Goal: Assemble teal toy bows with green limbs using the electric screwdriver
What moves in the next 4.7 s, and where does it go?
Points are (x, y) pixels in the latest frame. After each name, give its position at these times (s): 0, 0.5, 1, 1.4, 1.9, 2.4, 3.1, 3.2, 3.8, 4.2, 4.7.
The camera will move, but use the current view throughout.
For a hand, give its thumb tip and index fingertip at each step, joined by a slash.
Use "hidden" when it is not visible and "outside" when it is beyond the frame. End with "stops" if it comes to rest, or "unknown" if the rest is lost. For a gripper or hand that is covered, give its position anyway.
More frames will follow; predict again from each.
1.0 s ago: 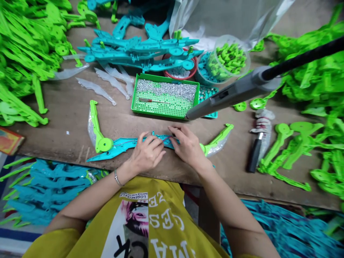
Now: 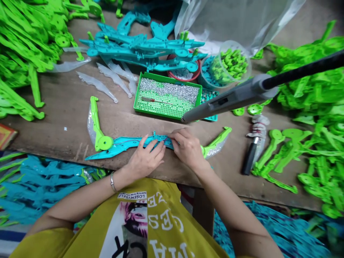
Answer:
right hand: (173, 137)/(168, 139) (169, 139)/(168, 140) (168, 140)/(171, 144) (172, 139)/(173, 142) (173, 142)/(167, 144) (171, 140)/(163, 138) (167, 138)/(163, 140) (167, 138)/(163, 140) (162, 134)/(160, 136) (165, 134)/(163, 129) (172, 138)/(167, 134)

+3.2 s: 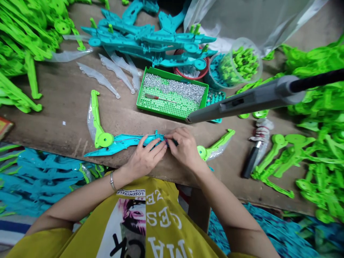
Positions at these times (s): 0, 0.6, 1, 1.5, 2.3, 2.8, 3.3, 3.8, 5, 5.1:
left hand: (160, 156)/(166, 149) (160, 159)/(166, 147) (160, 156)/(166, 145) (159, 156)/(166, 146) (159, 157)/(165, 146) (159, 156)/(165, 146) (159, 156)/(165, 146) (162, 149)/(161, 138) (162, 137)/(160, 135) (162, 136)/(160, 133)
right hand: (169, 138)/(164, 140) (164, 133)/(162, 135) (168, 134)/(165, 128) (174, 138)/(169, 133) (170, 136)/(168, 137) (168, 137)/(168, 140) (167, 130)/(168, 129) (163, 132)/(164, 133) (167, 137)/(164, 131) (166, 137)/(164, 131)

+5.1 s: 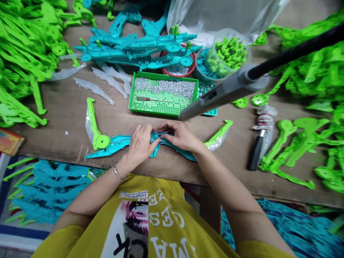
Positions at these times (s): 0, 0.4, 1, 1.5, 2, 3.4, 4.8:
left hand: (157, 136)/(154, 133) (160, 155)/(160, 145) (159, 155)/(162, 144) (161, 154)/(163, 142) (159, 155)/(164, 144) (154, 156)/(161, 145) (152, 154)/(160, 145)
right hand: (161, 136)/(158, 131) (162, 135)/(159, 131) (162, 135)/(160, 130) (188, 133)/(179, 129) (185, 142)/(177, 137) (182, 138)/(170, 134) (76, 53)/(66, 46)

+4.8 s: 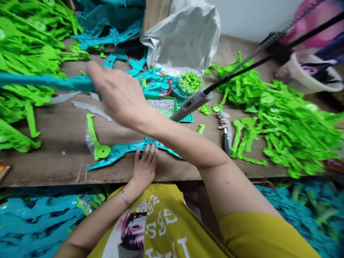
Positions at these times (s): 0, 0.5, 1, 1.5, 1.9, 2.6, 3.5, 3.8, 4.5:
teal bow body with green limbs: (145, 146) (145, 151) (146, 151) (145, 149) (141, 149) (146, 151) (146, 152) (147, 151) (151, 151)
teal bow cover shell: (59, 83) (157, 145) (186, 146) (167, 142) (151, 140) (148, 147) (146, 149) (147, 149) (151, 148)
left hand: (152, 161)/(157, 151) (151, 159)/(156, 152) (150, 160)/(154, 150) (150, 161)/(155, 151) (150, 161)/(155, 151) (149, 166)/(156, 157) (98, 153)/(89, 144) (131, 141)/(132, 135) (150, 149)/(149, 138)
right hand: (103, 85)/(93, 81) (176, 149)/(163, 135) (198, 152)/(185, 140) (182, 146)/(169, 132) (164, 144)/(152, 132) (157, 149)/(147, 139) (155, 152)/(147, 137) (155, 152)/(148, 136) (151, 155)/(149, 154)

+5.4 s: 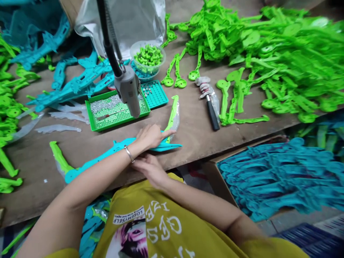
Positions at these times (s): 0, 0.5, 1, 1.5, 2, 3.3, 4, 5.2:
teal bow body with green limbs: (119, 152) (120, 153) (123, 151) (133, 148) (137, 144) (124, 151) (117, 152) (116, 151)
teal bow cover shell: (119, 149) (120, 149) (122, 149) (133, 146) (136, 142) (124, 149) (117, 150) (115, 150)
left hand: (175, 130)/(159, 136) (176, 130)/(160, 140) (129, 129)/(125, 139) (124, 138)/(123, 146) (113, 146)/(112, 153) (98, 165)/(96, 160) (94, 172)/(96, 165) (92, 180)/(89, 162)
right hand: (136, 159)/(137, 155) (172, 143)/(171, 147) (173, 144)/(171, 146) (157, 148)/(155, 150) (134, 140)/(138, 139) (106, 157)/(113, 156) (106, 165)/(113, 164) (104, 163)/(112, 163)

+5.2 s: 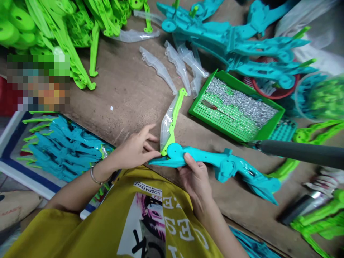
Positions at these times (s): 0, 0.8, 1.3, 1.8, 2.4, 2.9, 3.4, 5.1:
teal bow body with green limbs: (225, 166) (237, 154) (233, 152) (225, 149) (222, 149) (210, 154) (215, 152) (223, 150)
teal bow cover shell: (226, 164) (240, 152) (235, 151) (227, 148) (224, 147) (210, 152) (215, 151) (223, 148)
grey electric screwdriver: (306, 152) (306, 152) outside (308, 116) outside (320, 159) (254, 165) hidden
left hand: (161, 155)/(161, 130) (170, 146)/(162, 147) (165, 144)/(161, 138) (162, 142)/(162, 140) (165, 143)/(164, 142) (163, 144)/(165, 144) (163, 143)/(164, 143) (162, 143)/(160, 142)
right hand: (185, 153)/(183, 154) (217, 156)/(210, 152) (309, 126)/(339, 112) (274, 96)/(279, 94) (288, 113)/(276, 126) unknown

